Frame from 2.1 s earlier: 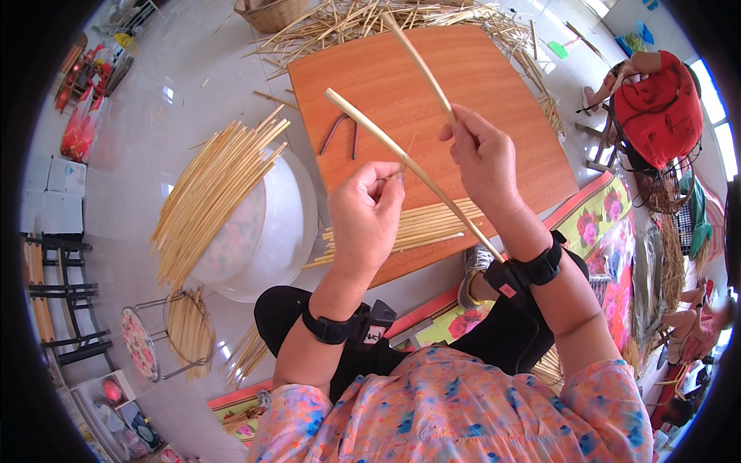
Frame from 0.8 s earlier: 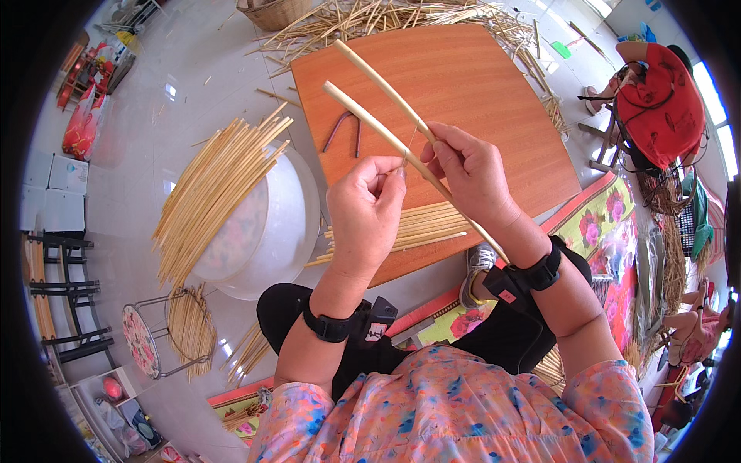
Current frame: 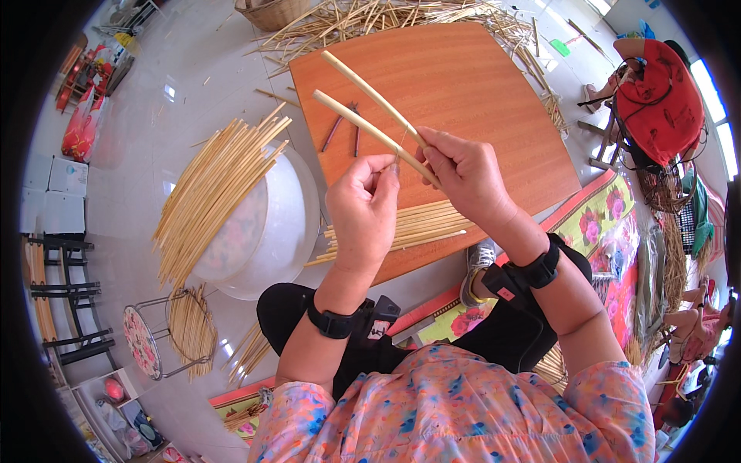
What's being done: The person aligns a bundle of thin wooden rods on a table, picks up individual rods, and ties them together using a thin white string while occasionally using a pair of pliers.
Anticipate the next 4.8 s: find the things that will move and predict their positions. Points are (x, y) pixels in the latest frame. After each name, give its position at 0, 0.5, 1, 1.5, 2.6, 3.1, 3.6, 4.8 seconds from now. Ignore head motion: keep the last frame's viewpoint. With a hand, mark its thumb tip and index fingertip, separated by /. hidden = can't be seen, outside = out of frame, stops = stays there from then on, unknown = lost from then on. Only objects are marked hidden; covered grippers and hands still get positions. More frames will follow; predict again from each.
thin wooden rod: (421, 169) (417, 172) (426, 162) (419, 167) (423, 180) (448, 167) (448, 161) (451, 152)
thin wooden rod: (424, 145) (417, 156) (426, 148) (418, 155) (423, 171) (448, 160) (448, 155) (451, 146)
white string with needle: (399, 150) (395, 144) (407, 154) (400, 137) (397, 142) (385, 195) (378, 192) (389, 181)
left hand: (392, 169)/(394, 164) (387, 161)/(389, 158) (404, 165)/(404, 168) (396, 159)/(396, 167) (385, 164)/(387, 160) (382, 136)/(371, 141) (381, 128)/(370, 137) (389, 122)/(376, 130)
right hand: (428, 152)/(416, 133) (417, 159)/(408, 141) (414, 158)/(415, 131) (409, 168)/(408, 138) (414, 182)/(408, 152) (415, 165)/(408, 151) (412, 160)/(401, 148) (415, 152)/(411, 144)

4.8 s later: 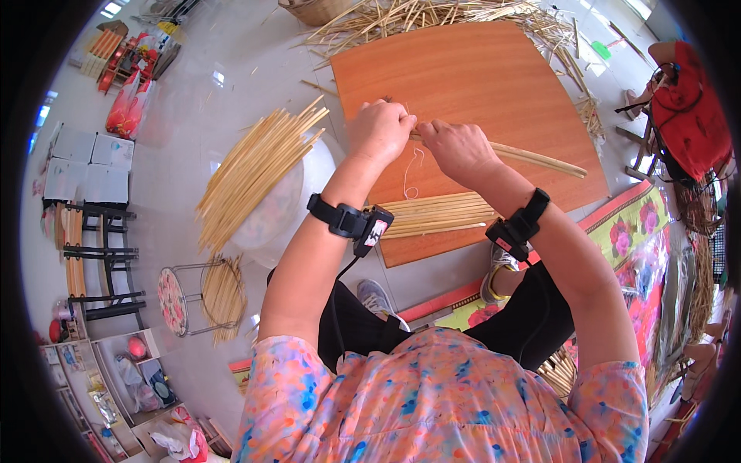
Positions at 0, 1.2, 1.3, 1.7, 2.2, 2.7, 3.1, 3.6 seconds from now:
thin wooden rod: (469, 146) (491, 129) (493, 134) (481, 131) (471, 149) (462, 156) (458, 158) (463, 168)
thin wooden rod: (469, 140) (493, 125) (494, 130) (483, 127) (471, 145) (462, 151) (458, 153) (463, 164)
red-handled pliers: (374, 113) (374, 113) (374, 113) (374, 140) (346, 168) (382, 176) (375, 168) (370, 102)
white string with needle: (410, 169) (432, 161) (434, 162) (428, 162) (421, 174) (412, 180) (411, 183) (415, 125)
left hand: (411, 116)/(401, 123) (389, 129)/(376, 126) (393, 131)/(378, 124) (381, 143)/(376, 148) (352, 182)/(357, 178) (367, 200)/(362, 190) (360, 181)/(353, 185) (371, 110)/(377, 109)
right hand: (434, 144)/(432, 136) (476, 126)/(479, 119) (474, 129)/(478, 122) (462, 125)/(464, 116) (440, 148)/(433, 139) (424, 160)/(415, 149) (411, 165)/(410, 156) (437, 170)/(430, 164)

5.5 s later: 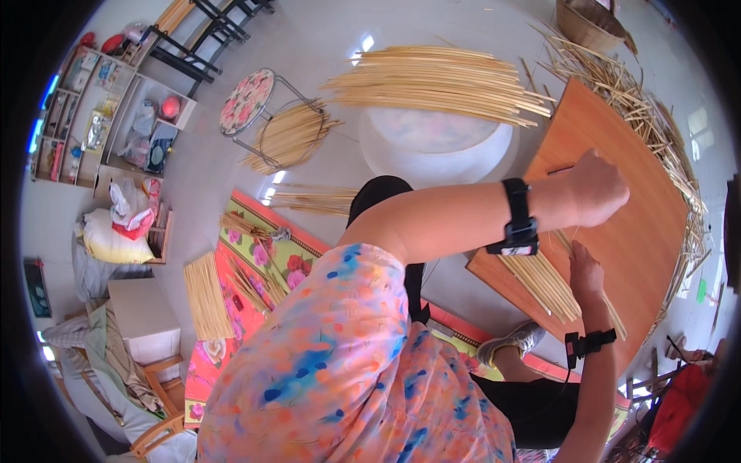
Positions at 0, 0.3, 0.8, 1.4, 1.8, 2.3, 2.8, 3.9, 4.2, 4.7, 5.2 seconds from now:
thin wooden rod: (591, 289) (581, 282) (577, 261) (569, 260) (568, 261) (560, 262) (563, 259) (557, 260) (552, 260) (554, 255) (550, 253)
thin wooden rod: (595, 286) (585, 278) (581, 257) (573, 257) (573, 259) (566, 259) (568, 256) (561, 257) (557, 257) (559, 252) (555, 249)
white string with needle: (575, 231) (583, 219) (597, 192) (598, 208) (599, 213) (600, 184) (564, 202) (558, 195) stops
mat of strung wooden rods: (542, 281) (542, 281) (542, 281) (542, 281) (542, 281) (542, 281) (542, 281) (542, 281) (549, 265) stops
left hand: (602, 207)/(599, 201) (603, 217)/(599, 209) (606, 171)/(600, 165) (620, 162)/(616, 167) (626, 167)/(619, 173) (649, 109)/(644, 115) (553, 218)/(551, 218) (535, 215)/(536, 218) (536, 200)/(536, 203) (530, 216)/(532, 216) (539, 221)/(537, 219)
right hand: (572, 257)/(574, 244) (575, 249)/(576, 233) (567, 244)/(569, 236) (556, 243)/(560, 235) (556, 243)/(556, 237) (546, 244)/(546, 237) (550, 244)/(549, 232) (539, 246)/(539, 235) (538, 247)/(536, 239) (541, 246)/(539, 235) (536, 245)/(540, 232)

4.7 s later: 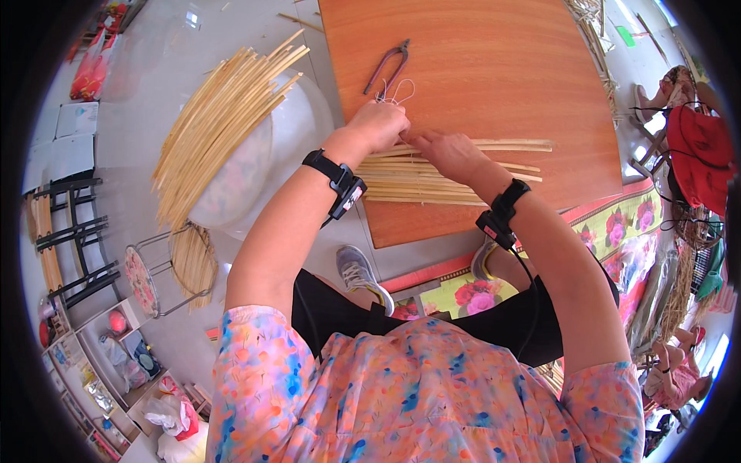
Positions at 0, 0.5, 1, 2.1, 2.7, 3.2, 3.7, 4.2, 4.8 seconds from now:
thin wooden rod: (452, 142) (443, 145) (439, 150) (457, 153) stops
white string with needle: (401, 97) (403, 94) (401, 95) (393, 103) (393, 103) (393, 103) (392, 106) (403, 116) (524, 181)
left hand: (395, 138)/(397, 136) (407, 134)/(403, 133) (398, 129)/(400, 128) (429, 201)/(418, 155) unknown
right hand: (430, 153)/(420, 145) (423, 158)/(415, 143) (425, 158)/(417, 143) (444, 183)/(461, 153) unknown

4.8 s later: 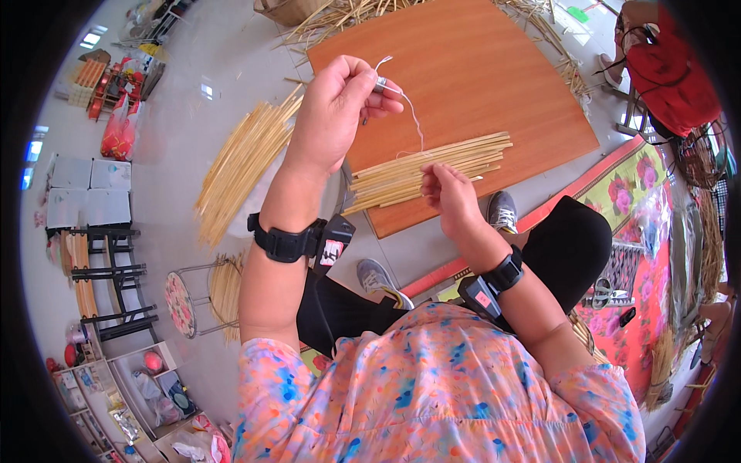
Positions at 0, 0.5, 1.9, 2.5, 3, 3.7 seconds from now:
white string with needle: (410, 109) (394, 167) (362, 107) (327, 108) (338, 103) (372, 130)
left hand: (369, 71)/(377, 82) (358, 140)/(366, 151) (312, 40)/(319, 46) (278, 34)/(285, 40) (261, 26)/(268, 31) (369, 75)/(370, 79)
right hand: (439, 162)/(426, 168) (420, 162)/(400, 178) (367, 128)/(364, 125) (409, 166)/(410, 148) (403, 188)/(409, 158) (407, 182)/(415, 152)

